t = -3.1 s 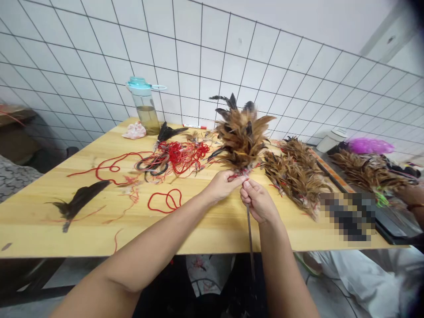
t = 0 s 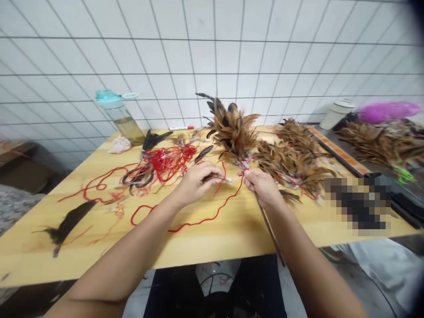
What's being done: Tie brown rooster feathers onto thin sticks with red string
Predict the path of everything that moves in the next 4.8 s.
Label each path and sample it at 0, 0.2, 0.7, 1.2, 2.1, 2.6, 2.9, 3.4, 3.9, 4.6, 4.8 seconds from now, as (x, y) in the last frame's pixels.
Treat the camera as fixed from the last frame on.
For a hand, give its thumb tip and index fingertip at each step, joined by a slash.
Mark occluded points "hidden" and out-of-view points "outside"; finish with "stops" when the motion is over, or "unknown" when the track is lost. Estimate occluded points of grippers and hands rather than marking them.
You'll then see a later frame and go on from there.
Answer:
feather duster on thin stick: (235, 137) (204, 146) (197, 154) (196, 152) (196, 149) (210, 147) (214, 131) (211, 132) (202, 140) (213, 165) (216, 176)
long red string: (179, 228) (179, 228) (179, 228) (179, 228) (179, 228) (179, 228) (179, 228) (174, 225) (132, 217) (123, 217) (110, 220)
small brown feather tuft: (215, 178) (211, 176) (213, 180) (211, 179) (211, 170) hidden hidden hidden hidden hidden hidden
left hand: (220, 179)/(223, 177) (213, 177)/(217, 178) (213, 177)/(217, 180) (212, 177)/(215, 178) (209, 172)/(212, 159) (208, 172)/(212, 171) (209, 172)/(211, 170) (217, 174)/(220, 180) (210, 172)/(212, 178) (207, 178)/(208, 180) (197, 170)/(199, 172)
right hand: (243, 171)/(243, 178) (221, 176)/(228, 186) (216, 181)/(217, 190) (216, 182)/(215, 190) (216, 179)/(218, 188) (223, 174)/(223, 181) (224, 160)/(226, 169) (221, 162)/(225, 170) (220, 168)/(224, 180) (239, 186)/(239, 188) (249, 187)/(248, 188)

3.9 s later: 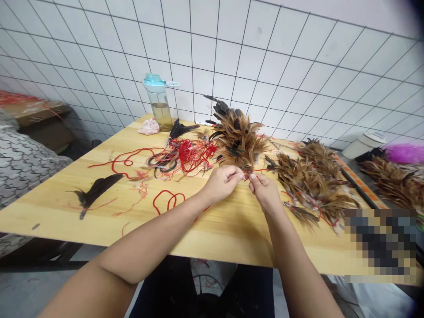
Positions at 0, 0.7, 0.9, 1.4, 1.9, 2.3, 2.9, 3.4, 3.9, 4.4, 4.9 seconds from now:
feather duster on thin stick: (238, 143) (238, 169) (239, 180) (234, 207) (264, 132) (244, 130) (251, 140) (246, 140) (242, 139) (221, 141) (223, 133)
long red string: (169, 201) (162, 198) (156, 198) (171, 196) (184, 186) (192, 180) (195, 179) (191, 173) (190, 182) (189, 183) (190, 176)
left hand: (242, 175)/(242, 181) (239, 180)/(237, 182) (233, 171)/(232, 173) (221, 139)/(221, 139) unknown
right hand: (250, 174)/(251, 186) (261, 195)/(259, 197) (273, 198)/(270, 200) (293, 214)/(283, 215) (282, 183)/(283, 198) (250, 176)/(250, 182) (252, 171)/(251, 176) (254, 174)/(248, 182) unknown

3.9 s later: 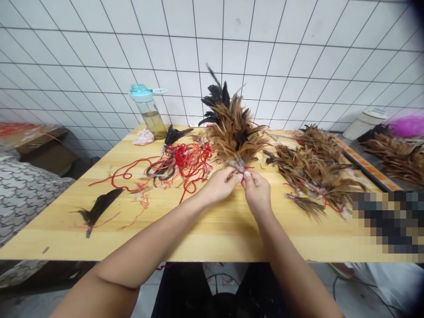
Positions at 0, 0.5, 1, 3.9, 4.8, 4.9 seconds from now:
feather duster on thin stick: (234, 137) (213, 142) (213, 134) (267, 154) (228, 153) (229, 153)
long red string: (189, 186) (191, 187) (190, 180) (213, 191) stops
left hand: (242, 177)/(240, 180) (231, 171)/(232, 177) (229, 171)/(230, 177) (278, 172)/(273, 170) (231, 174)/(232, 169) (231, 174)/(231, 169)

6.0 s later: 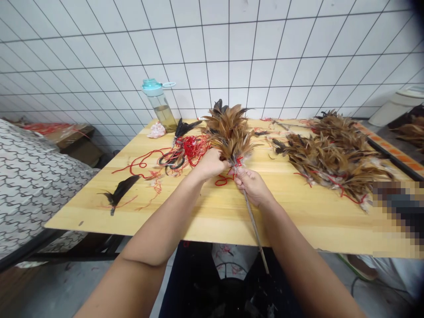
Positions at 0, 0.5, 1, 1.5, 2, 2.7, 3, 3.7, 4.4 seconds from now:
feather duster on thin stick: (231, 139) (235, 137) (240, 133) (256, 127) (256, 133) (253, 128) (252, 121) (237, 136) (235, 145)
long red string: (221, 181) (221, 181) (221, 181) (201, 173) (202, 174) (201, 177) stops
left hand: (232, 165)/(234, 163) (233, 163)/(233, 161) (239, 157)/(240, 154) (243, 163)/(244, 161) (244, 163)/(244, 168) (251, 161)/(252, 173) (253, 166)/(251, 171) (253, 169)/(253, 168) (255, 171)/(248, 179)
right hand: (237, 167)/(231, 175) (237, 166)/(236, 175) (241, 164)/(240, 172) (253, 160)/(250, 166) (252, 161)/(253, 168) (250, 160)/(253, 173) (252, 161)/(253, 176) (255, 173)/(257, 170) (253, 179)/(252, 183)

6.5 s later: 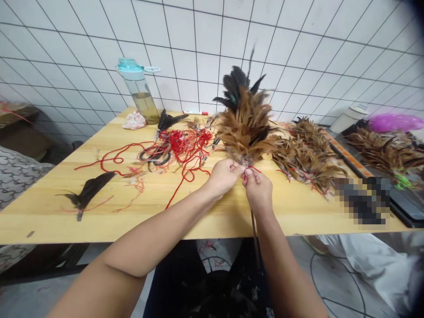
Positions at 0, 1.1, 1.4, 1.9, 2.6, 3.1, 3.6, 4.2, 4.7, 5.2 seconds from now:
feather duster on thin stick: (245, 133) (250, 131) (253, 134) (253, 134) (251, 136) (252, 137) (248, 140) (271, 137) (261, 141) (253, 144)
long red string: (189, 176) (188, 177) (191, 176) (191, 175) (190, 175) (192, 175) (192, 174) (199, 176) (229, 201) (229, 201)
small brown feather tuft: hidden hidden hidden hidden hidden hidden hidden hidden (302, 174) (312, 163)
left hand: (245, 168)/(242, 174) (251, 166)/(245, 171) (255, 169)/(246, 173) (246, 168)/(246, 172) (249, 169)/(247, 173) (247, 172)/(245, 175) (246, 171)/(245, 174) (244, 168)/(244, 167) (294, 179)/(292, 180) (307, 167)/(309, 166)
right hand: (246, 169)/(243, 180) (242, 177)/(241, 186) (247, 175)/(245, 183) (247, 169)/(249, 175) (247, 171)/(249, 175) (250, 173)/(254, 178) (248, 172)/(251, 180) (265, 173)/(266, 177) unknown

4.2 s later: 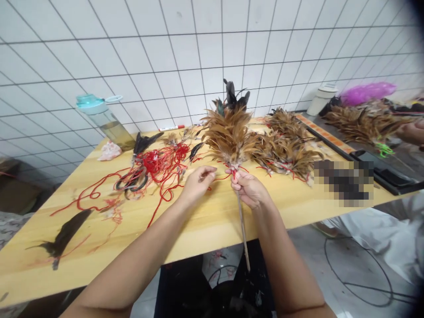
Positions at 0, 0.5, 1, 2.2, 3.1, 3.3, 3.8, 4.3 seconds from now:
feather duster on thin stick: (230, 140) (225, 144) (221, 148) (209, 144) (205, 139) (215, 141) (222, 132) (205, 144)
long red string: (167, 195) (204, 212) (204, 212) (204, 212) (204, 212) (204, 212) (200, 214) (198, 222)
small brown feather tuft: hidden (278, 166) (277, 155) (215, 175) (214, 168) hidden hidden hidden
left hand: (214, 175)/(216, 174) (271, 172)/(271, 174) (274, 160)/(276, 158) (215, 171)/(216, 174) (215, 168)/(218, 159) (193, 159)/(192, 155) (218, 179)/(221, 185) (214, 183)/(216, 190)

